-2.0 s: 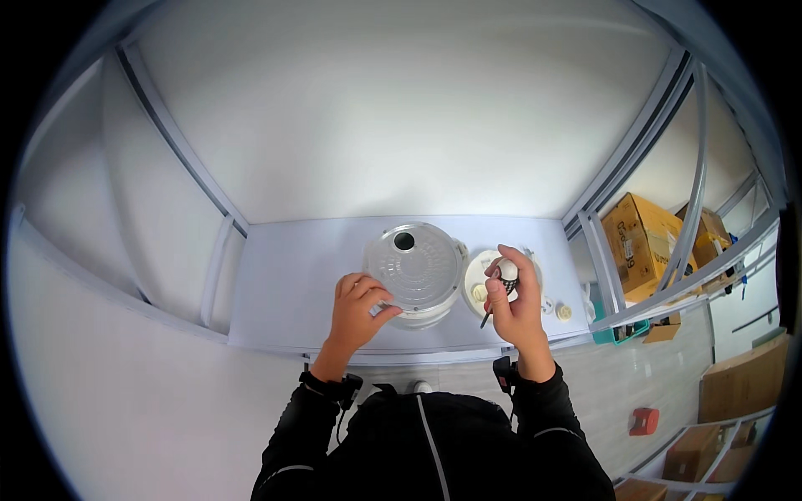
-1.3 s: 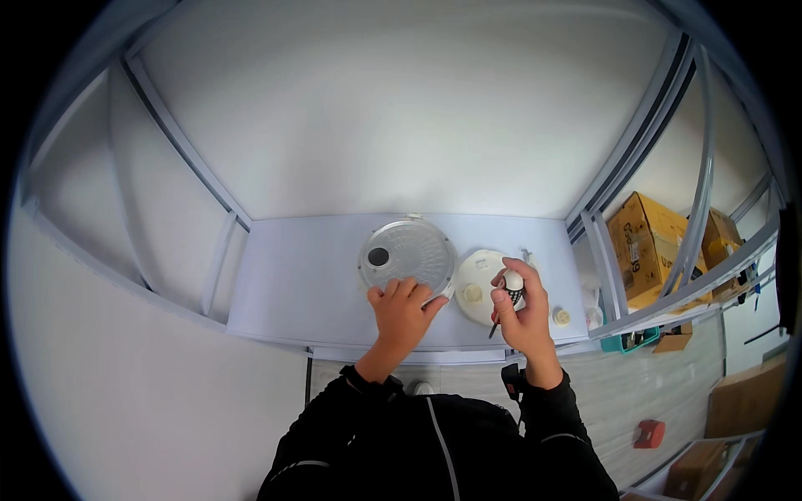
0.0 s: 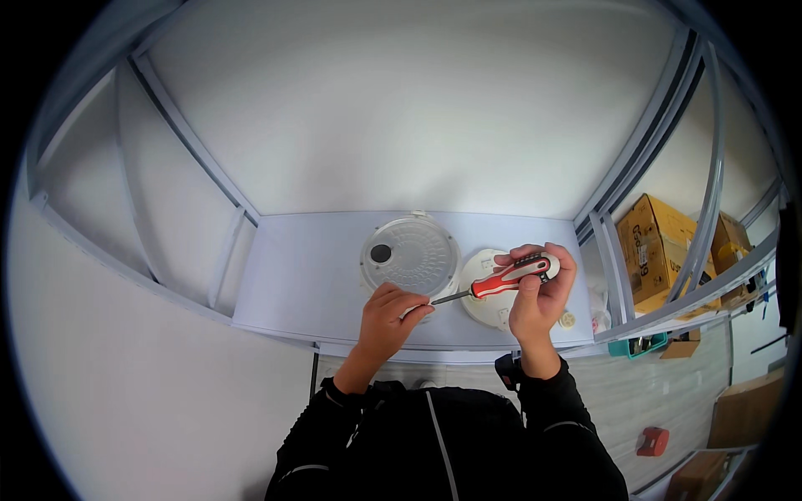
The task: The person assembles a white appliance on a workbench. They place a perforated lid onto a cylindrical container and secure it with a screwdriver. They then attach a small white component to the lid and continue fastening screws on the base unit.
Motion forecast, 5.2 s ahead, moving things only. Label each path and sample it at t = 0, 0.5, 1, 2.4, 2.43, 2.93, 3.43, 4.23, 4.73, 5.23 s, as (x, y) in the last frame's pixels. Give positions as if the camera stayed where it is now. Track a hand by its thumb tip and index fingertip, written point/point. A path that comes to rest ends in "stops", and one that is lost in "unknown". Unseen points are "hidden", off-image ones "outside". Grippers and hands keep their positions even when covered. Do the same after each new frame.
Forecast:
stars-and-stripes screwdriver: (501, 282) (502, 278) (477, 273) (419, 269) (417, 269) (392, 265) (389, 266) (398, 266) (420, 261) (426, 266)
left hand: (430, 309)/(424, 301) (432, 311)/(427, 303) (415, 309)/(408, 303) (396, 312)/(399, 286) (396, 312)/(399, 286) (396, 306)/(395, 290) (398, 305)/(397, 292) (404, 305)/(402, 294) (417, 303)/(415, 292) (418, 301)/(414, 291)
right hand: (521, 275)/(546, 243) (518, 270)/(541, 237) (480, 277)/(510, 234) (403, 276)/(434, 232) (402, 276)/(432, 231) (381, 277)/(393, 222) (386, 271)/(388, 228) (392, 275)/(396, 233) (414, 268)/(420, 227) (420, 267)/(425, 227)

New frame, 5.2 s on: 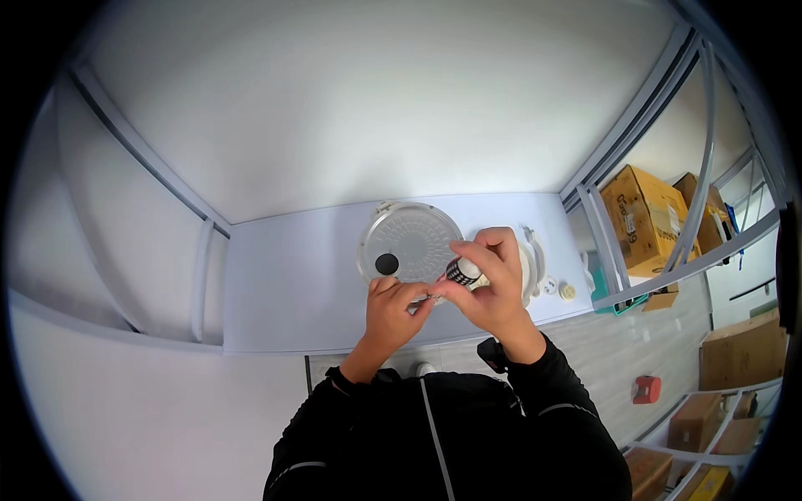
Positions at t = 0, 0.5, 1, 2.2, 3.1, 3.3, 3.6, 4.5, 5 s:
stars-and-stripes screwdriver: (457, 274) (445, 277) (442, 273) (443, 272) (487, 255) (487, 262) (503, 266) (517, 260) (505, 255)
left hand: (430, 299)/(427, 291) (428, 300)/(423, 291) (426, 302)/(421, 292) (424, 299)/(424, 288) (436, 300)/(432, 291) (448, 297)/(443, 284) (415, 288)/(412, 282) (417, 285)/(419, 280) (418, 291)/(419, 283)
right hand: (448, 275)/(454, 233) (437, 289)/(449, 241) (433, 279)/(443, 225) (431, 284)/(425, 241) (465, 266)/(489, 210) (468, 274)/(486, 217) (484, 274)/(501, 225) (507, 271)/(542, 218) (500, 267)/(535, 211)

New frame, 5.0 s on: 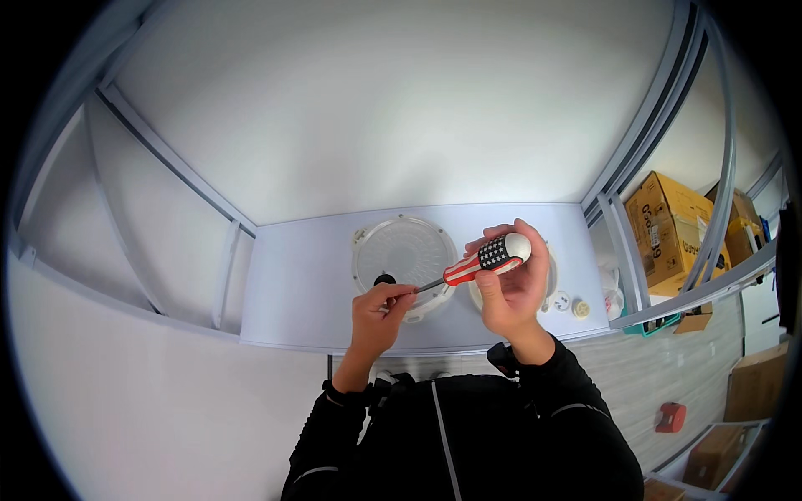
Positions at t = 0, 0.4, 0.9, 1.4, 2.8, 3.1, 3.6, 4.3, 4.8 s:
stars-and-stripes screwdriver: (479, 262) (464, 259) (446, 259) (439, 261) (386, 290) (382, 284) (382, 287) (373, 283) (372, 289)
left hand: (410, 297)/(411, 289) (400, 295)/(401, 289) (384, 297)/(385, 289) (390, 307)/(390, 296) (398, 311)/(396, 302) stops
right hand: (473, 274)/(514, 216) (460, 270)/(501, 215) (446, 268)/(490, 215) (437, 268)/(472, 214) (370, 296)/(382, 250) (372, 290)/(375, 253) (383, 289)/(376, 255) (368, 295)/(368, 258) (368, 302)/(368, 265)

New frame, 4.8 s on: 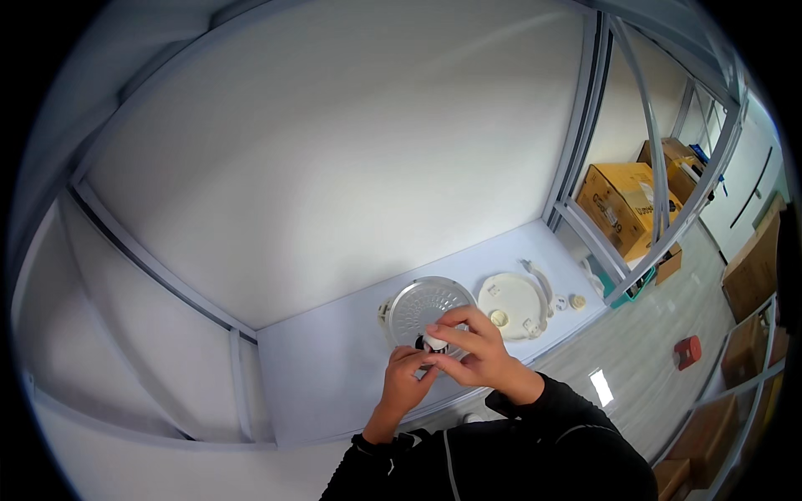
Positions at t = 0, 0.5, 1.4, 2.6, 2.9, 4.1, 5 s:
stars-and-stripes screwdriver: (435, 347) (439, 344) (434, 340) (507, 302) (527, 297) (534, 283) (513, 290)
left hand: (438, 366)/(435, 359) (438, 367)/(437, 356) (438, 367)/(436, 357) (447, 364)/(444, 354) (468, 358)/(461, 344) (455, 333)/(453, 330) (447, 341)/(443, 337)
right hand: (432, 360)/(428, 327) (440, 347)/(428, 318) (431, 350)/(426, 314) (493, 310)/(536, 261) (513, 301)/(555, 256) (533, 289)/(561, 239) (514, 296)/(543, 244)

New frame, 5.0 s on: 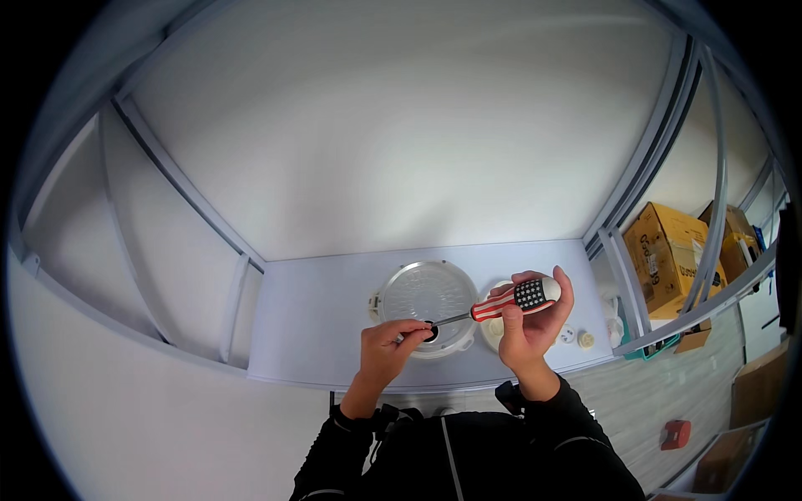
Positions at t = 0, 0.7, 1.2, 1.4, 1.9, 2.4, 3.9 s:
stars-and-stripes screwdriver: (504, 303) (478, 304) (460, 293) (456, 289) (435, 302) (427, 307) (417, 314)
left hand: (426, 330)/(424, 325) (411, 335)/(406, 329) (404, 336)/(400, 329) (404, 335)/(399, 327) (413, 350)/(410, 328) (411, 350)/(408, 326) (409, 344)/(409, 329)
right hand: (502, 310)/(555, 264) (477, 308)/(530, 263) (467, 291)/(504, 245) (459, 287)/(493, 243) (427, 311)/(458, 259) (416, 317)/(442, 270) (407, 325)/(425, 279)

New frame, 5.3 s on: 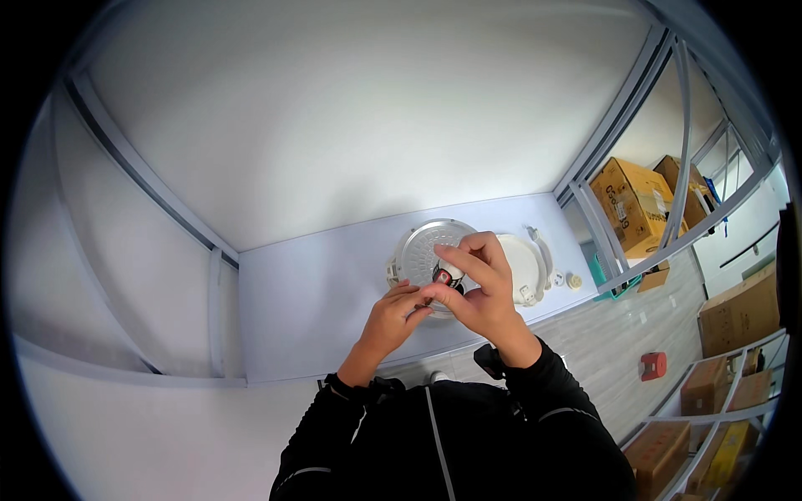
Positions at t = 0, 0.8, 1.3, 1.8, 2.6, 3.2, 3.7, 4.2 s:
right hand: (437, 280)/(438, 240) (430, 286)/(431, 249) (426, 291)/(431, 246) (422, 298)/(429, 248) (428, 295)/(434, 249) (442, 280)/(436, 242) (433, 289)/(439, 241) (422, 290)/(432, 240)

